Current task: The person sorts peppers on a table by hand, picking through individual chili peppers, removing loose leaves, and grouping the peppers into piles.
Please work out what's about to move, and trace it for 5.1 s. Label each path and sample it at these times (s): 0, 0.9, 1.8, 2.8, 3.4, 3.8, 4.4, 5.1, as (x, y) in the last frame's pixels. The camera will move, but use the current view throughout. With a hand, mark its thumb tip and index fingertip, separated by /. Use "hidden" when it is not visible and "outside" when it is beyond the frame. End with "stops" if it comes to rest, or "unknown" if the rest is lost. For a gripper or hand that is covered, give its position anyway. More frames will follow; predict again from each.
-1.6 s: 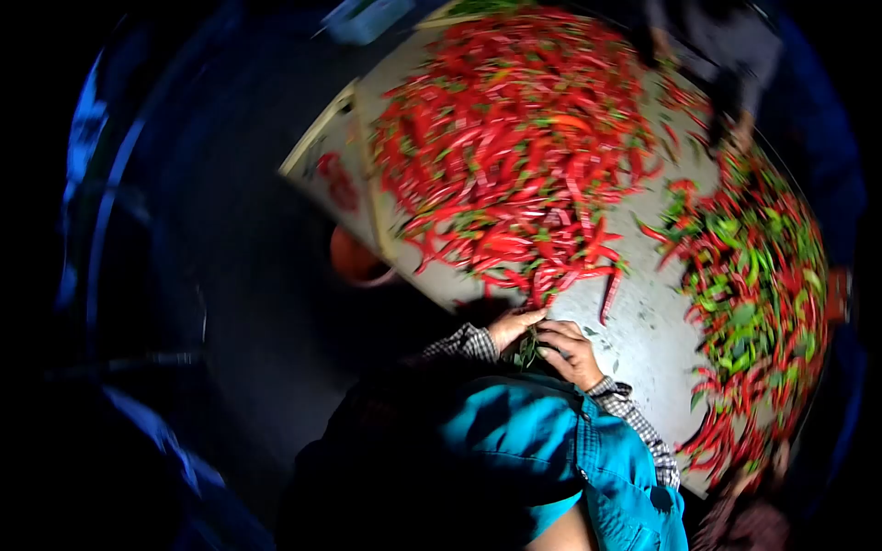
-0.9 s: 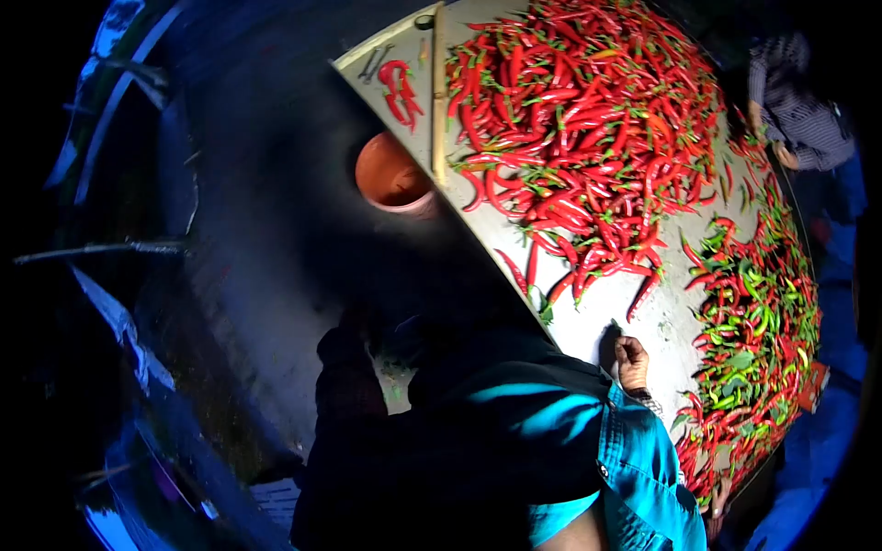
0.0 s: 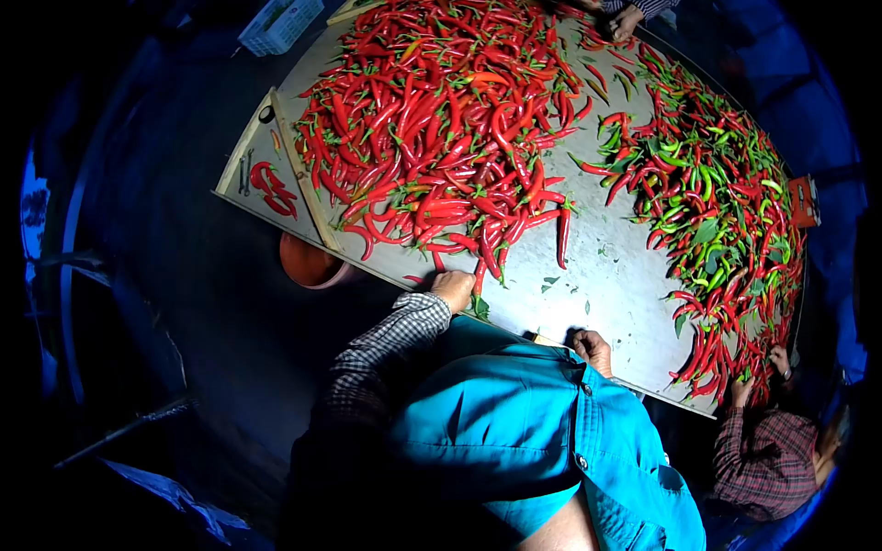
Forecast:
heap of red chili peppers: (434, 124) (434, 124) (440, 105) (455, 86) (441, 89) (449, 87) (449, 98) (440, 99)
left hand: (465, 292)/(468, 290) (414, 309)/(410, 306) (460, 267)/(481, 246) (558, 233)/(574, 217) (528, 209)/(527, 198) (487, 187)/(492, 177) (402, 154)/(415, 135) (468, 243)/(481, 227)
right hand: (576, 342)/(577, 340) (541, 297)/(537, 284) (574, 337)/(577, 335) (577, 334)/(579, 332) (574, 337)/(576, 337) (575, 337)/(578, 335) (594, 348)/(595, 347) (597, 348)/(600, 347)

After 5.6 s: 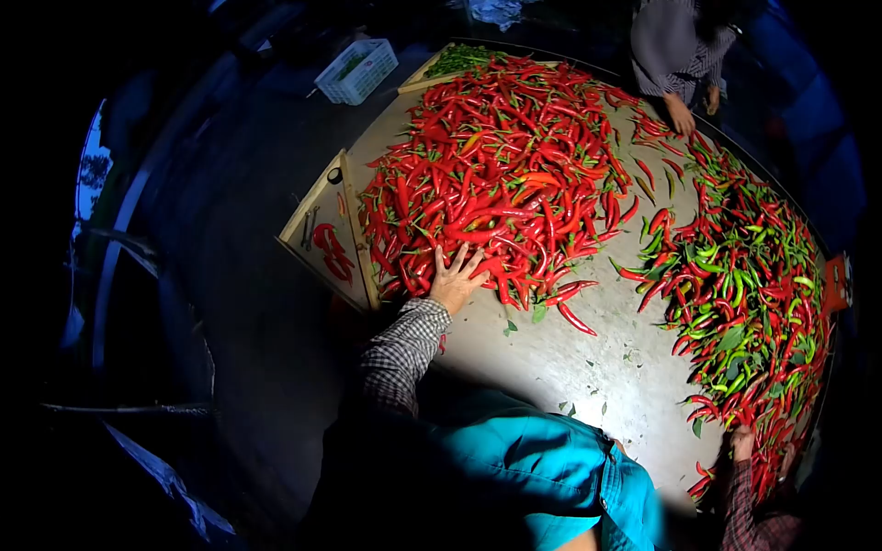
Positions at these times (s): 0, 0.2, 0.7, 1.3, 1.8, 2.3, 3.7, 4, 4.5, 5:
bunch of green chilies: hidden hidden hidden hidden hidden hidden hidden (643, 382) (650, 356) (682, 387)
small light green chili: hidden hidden hidden hidden hidden hidden (612, 379) (593, 376) (589, 376) (612, 364)
smooth red chili: hidden hidden hidden hidden hidden hidden (611, 324) (594, 320) (585, 328) (585, 328)
left hand: (465, 287)/(486, 271) (459, 273)/(467, 253) (438, 215)/(441, 203) (572, 350)/(590, 329) (576, 305)/(580, 285) (577, 304)/(580, 285) (606, 363)/(621, 351) (589, 364)/(592, 357) (581, 381)/(583, 371) (604, 371)/(610, 360)
right hand: (655, 437)/(659, 436) (684, 431)/(687, 429) (630, 441)/(634, 438) (603, 449)/(606, 447) (667, 339)/(683, 320) (669, 272)/(680, 245) (652, 393)/(661, 385) (639, 394)/(643, 391) (641, 355)/(647, 353) (676, 379)/(679, 380)

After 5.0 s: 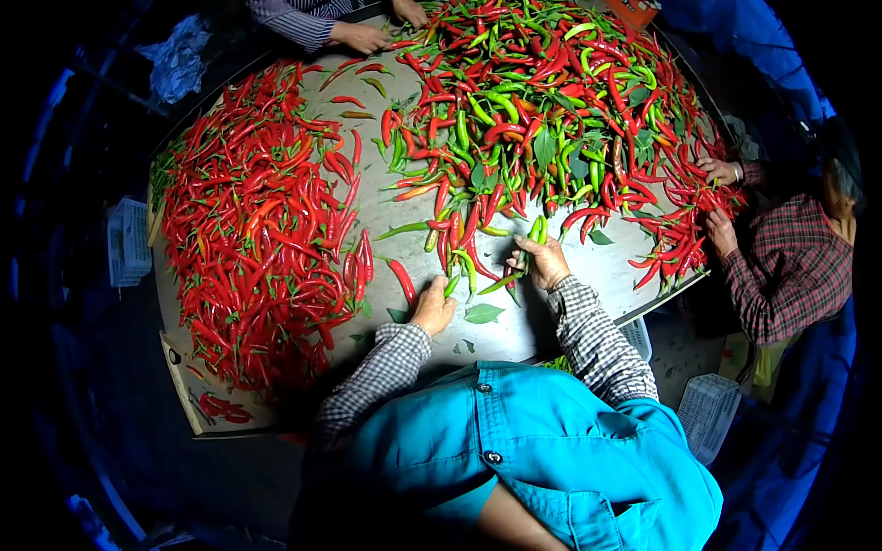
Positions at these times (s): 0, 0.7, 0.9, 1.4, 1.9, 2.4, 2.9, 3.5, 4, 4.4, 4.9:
bunch of green chilies: (533, 240) (508, 234) (517, 257) (528, 307) (547, 299) (636, 360) hidden hidden hidden hidden hidden
curved light green chili: (469, 270) (436, 301) (442, 310) (532, 310) hidden hidden hidden hidden hidden hidden hidden
small light green chili: (451, 287) (428, 303) (433, 311) hidden hidden hidden hidden hidden hidden hidden hidden
slender olive green chili: (499, 284) (499, 284) (499, 284) (499, 284) (529, 293) hidden hidden hidden hidden hidden hidden
tapered red chili: hidden hidden hidden (469, 231) (469, 231) (469, 231) (475, 234) (475, 270) (379, 258) (401, 260) hidden
bent red chili: (477, 260) (477, 260) (477, 260) (477, 260) (477, 260) (477, 260) (482, 287) (482, 285) (387, 275) (410, 273) hidden
curved red chili: hidden hidden hidden (528, 268) (528, 268) (528, 268) (528, 268) (523, 262) (496, 239) (501, 260) hidden
small hooked red chili: (544, 249) (544, 249) (544, 249) (544, 249) (544, 249) (544, 249) (544, 249) (524, 260) (517, 226) (517, 250) hidden
short dark red chili: hidden (501, 224) (501, 224) (501, 224) (501, 224) (501, 224) (501, 224) (501, 224) (496, 233) (504, 249) hidden
left hand: (451, 298)/(447, 284) (440, 315)/(439, 316) (446, 321)/(446, 319) (512, 324)/(513, 310) (511, 300)/(510, 291) (468, 283)/(468, 265) (477, 261)/(467, 253) (478, 295)/(476, 288) (400, 280)/(394, 273) (413, 283)/(397, 274) (306, 326)/(297, 324)
right hand: (519, 240)/(524, 236) (516, 253)/(516, 231) (504, 271)/(508, 258) (518, 304)/(518, 296) (535, 301)/(538, 291) (629, 360)/(632, 352) (615, 324)/(627, 316) (512, 274)/(522, 258) (490, 253)/(500, 232) (499, 258)/(511, 241) (407, 307)/(395, 288)

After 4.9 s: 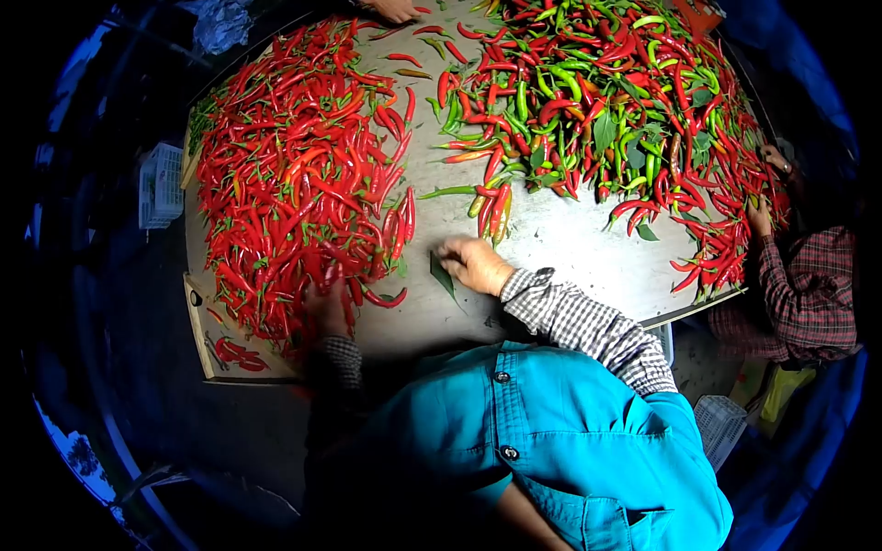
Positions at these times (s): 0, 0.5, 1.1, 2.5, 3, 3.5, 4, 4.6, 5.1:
orange-red chili: (498, 211) (498, 211) (498, 211) (484, 228) (508, 291) (501, 293) (512, 311) (461, 282) (421, 259)
yellowish olive chili: hidden hidden hidden (511, 218) (493, 226) stops
dark pointed leaf: (442, 274) (459, 285) (476, 296) stops
pale green leaf: hidden hidden hidden hidden (471, 222) (446, 235) (452, 247) (350, 236) (416, 276)
left hand: (338, 278)/(328, 275) (405, 258)/(399, 238) (489, 199)/(474, 174) (482, 212)/(492, 220) (473, 242)/(487, 251) (458, 249)/(458, 259) (463, 261)/(459, 268) (360, 245)/(361, 254) (421, 291)/(421, 292)
right hand: (447, 271)/(437, 250) (476, 294)/(468, 286) (494, 301)/(492, 289) (506, 248)/(505, 225) (497, 266)/(491, 276) (488, 275)/(482, 288) (476, 275)/(480, 288) (497, 285)/(500, 298) (476, 216)/(474, 205)

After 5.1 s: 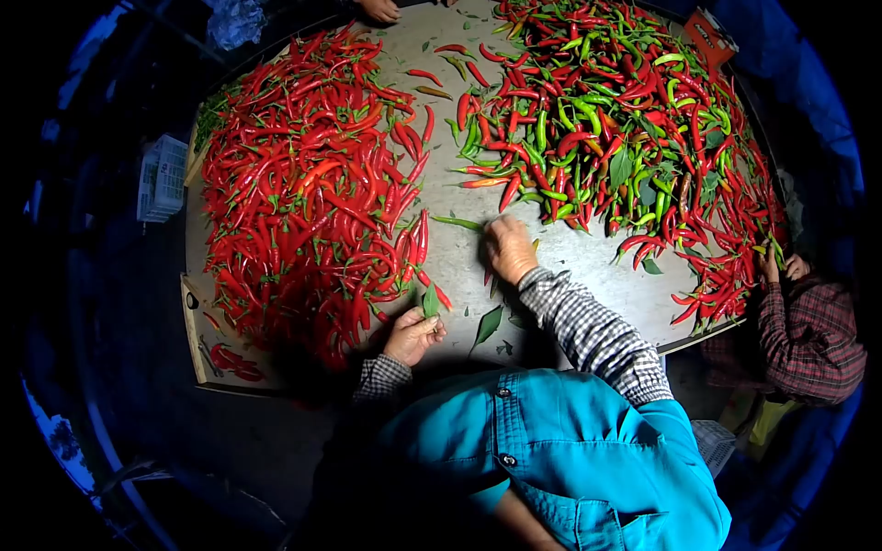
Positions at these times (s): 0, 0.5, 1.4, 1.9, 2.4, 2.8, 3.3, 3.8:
long thin green chili: (459, 222) (459, 222) (459, 222) (459, 222) (459, 222) (480, 216) (504, 272) (661, 310)
yellowish olive chili: (525, 267) (525, 267) (525, 267) (525, 267) (525, 267) (525, 267) (515, 281) (660, 335)
short green chili: (499, 271) (499, 271) (499, 271) (499, 271) (499, 271) (499, 271) (503, 281) (647, 321)
yellow-green chili: (492, 232) (492, 232) (492, 232) (492, 232) (492, 232) (492, 232) (512, 275) (647, 322)
pair of slim red chilies: (505, 247) (510, 249) (496, 248) (479, 265) (393, 245) hidden hidden hidden
broad green leaf: (524, 319) (524, 319) (524, 319) (524, 319) (524, 319) (524, 319) (524, 319) (545, 318)
dark pointed leaf: (488, 325) (488, 325) (488, 325) (488, 325) (488, 325) (488, 325) (488, 325) (536, 338)
pale green leaf: (430, 302) (425, 293) (451, 293) (455, 282) (378, 262) hidden hidden hidden
left hand: (434, 317)/(434, 318) (445, 295)/(441, 307) (466, 291)/(475, 300) (469, 278)/(475, 279) (398, 258)/(389, 254) (422, 278)/(419, 269) (432, 300)/(435, 283) (518, 335)/(535, 310)
right hand: (493, 245)/(491, 234) (533, 249)/(528, 236) (512, 248)/(513, 242) (488, 273)/(484, 267) (491, 243)/(480, 219) (503, 242)/(506, 225) (530, 278)/(521, 267) (630, 328)/(638, 317)

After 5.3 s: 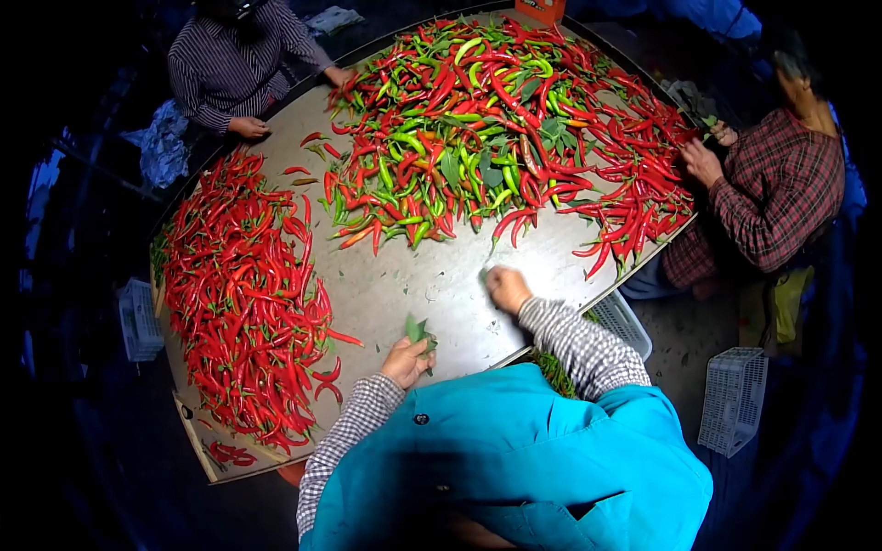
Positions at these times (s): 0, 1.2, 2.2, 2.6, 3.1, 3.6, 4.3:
broad green leaf: (416, 331) (376, 337) (355, 360) (347, 369) stops
red and brown chili: hidden (508, 199) (468, 268) (465, 257) hidden hidden hidden
bright red chili: hidden hidden (510, 301) (491, 301) (484, 306) (478, 311) (414, 295)
cluster of long red chilies: hidden (484, 255) (431, 321) (431, 321) (431, 321) (431, 321) (418, 322)
left hand: (426, 341)/(430, 335) (386, 336)/(386, 350) (364, 358)/(368, 369) (357, 366)/(361, 376) stops
right hand: (488, 279)/(490, 281) (497, 247)/(499, 222) (495, 266)/(485, 266) (483, 253)/(478, 257) (433, 273)/(437, 253) (486, 324)/(470, 311) (418, 322)/(421, 287)

